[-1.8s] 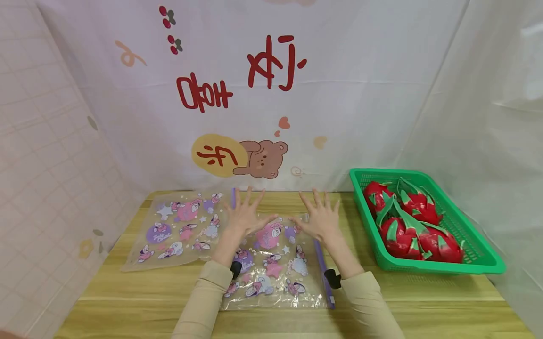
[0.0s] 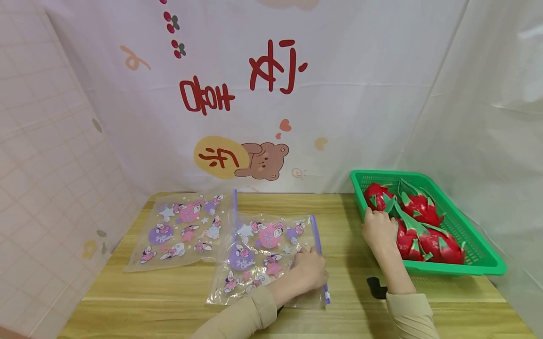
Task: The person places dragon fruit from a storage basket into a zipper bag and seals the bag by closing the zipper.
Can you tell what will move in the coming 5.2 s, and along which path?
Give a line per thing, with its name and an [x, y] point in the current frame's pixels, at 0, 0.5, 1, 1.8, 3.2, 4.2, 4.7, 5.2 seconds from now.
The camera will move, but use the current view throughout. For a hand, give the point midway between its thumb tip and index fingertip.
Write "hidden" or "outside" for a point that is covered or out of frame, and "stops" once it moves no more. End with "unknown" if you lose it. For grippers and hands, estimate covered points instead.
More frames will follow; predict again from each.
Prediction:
clear cartoon-printed zipper bag: [270, 260] [265, 257] [264, 252] [266, 239] [276, 226] [270, 221] stops
left hand: [322, 272] [312, 266] [311, 257] [301, 243] [289, 239] [276, 224] [273, 217] [277, 222]
right hand: [369, 220] [368, 217] [326, 230] [322, 239] [320, 244] [308, 245] [300, 256] [303, 242]

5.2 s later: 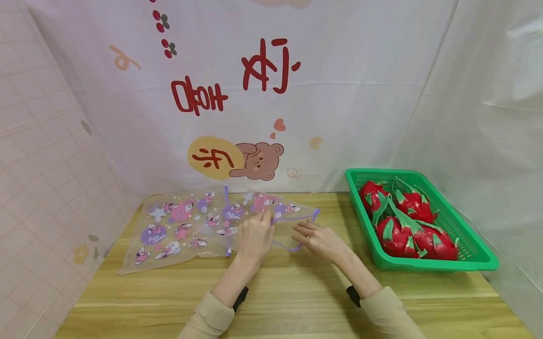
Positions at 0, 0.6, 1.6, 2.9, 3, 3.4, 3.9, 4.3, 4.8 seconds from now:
right hand: [299, 242] [302, 242] [299, 247] [375, 195] [381, 199] [386, 207] [384, 217] [389, 226] [391, 219]

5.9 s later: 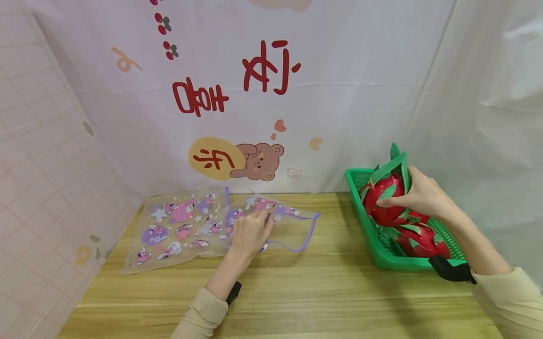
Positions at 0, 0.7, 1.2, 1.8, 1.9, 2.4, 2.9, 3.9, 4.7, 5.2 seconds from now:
clear cartoon-printed zipper bag: [268, 220] [267, 221] [266, 220] [256, 216] [256, 216] [255, 218] stops
red dragon fruit with green leaves: [385, 199] [329, 218] [305, 224] [296, 220] [295, 220] [280, 232] [279, 235] [277, 236] stops
left hand: [271, 217] [269, 215] [268, 215] [273, 223] [273, 223] [265, 220] [268, 222] [268, 228] [272, 236] [272, 235]
right hand: [390, 189] [338, 209] [311, 222] [300, 216] [297, 217] [289, 225] [275, 225] [282, 244] [281, 253] [280, 248]

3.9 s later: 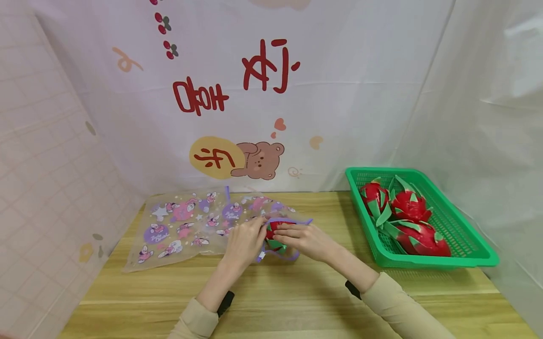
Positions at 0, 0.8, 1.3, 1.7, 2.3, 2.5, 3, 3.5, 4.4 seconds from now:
red dragon fruit with green leaves: [277, 234] [276, 232] [275, 230] [273, 226] [272, 220] [272, 220] [265, 214] [263, 212] [259, 207]
right hand: [282, 242] [281, 251] [280, 246] [278, 244] [285, 238] [288, 239] [283, 235] [283, 238] [279, 230]

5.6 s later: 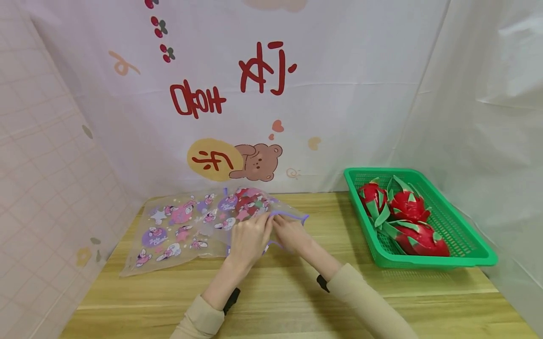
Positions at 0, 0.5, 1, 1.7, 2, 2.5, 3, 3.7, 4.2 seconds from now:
red dragon fruit with green leaves: [419, 239] [419, 239] [419, 239] [417, 238] [416, 237] [422, 233] [430, 224] [398, 210] [377, 214]
right hand: [273, 230] [305, 230] [395, 227] [407, 241] [405, 239] [414, 233] [424, 226] [393, 212] [368, 219]

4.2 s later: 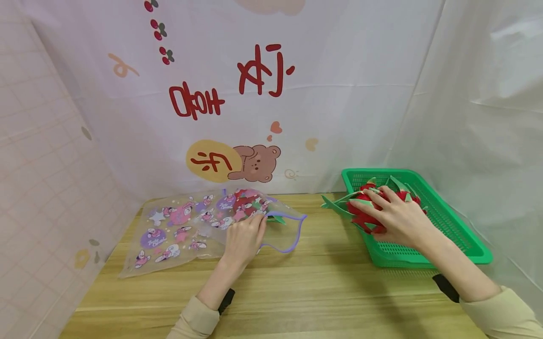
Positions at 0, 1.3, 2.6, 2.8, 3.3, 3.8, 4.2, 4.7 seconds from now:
red dragon fruit with green leaves: [373, 213] [317, 239] [288, 233] [286, 234] [276, 240] [271, 235] [267, 240] [262, 243]
left hand: [265, 221] [264, 223] [255, 235] [248, 242] [251, 239] [252, 243] [252, 244] [244, 251]
right hand: [365, 218] [308, 245] [282, 233] [280, 235] [272, 238] [270, 229] [261, 234] [258, 240]

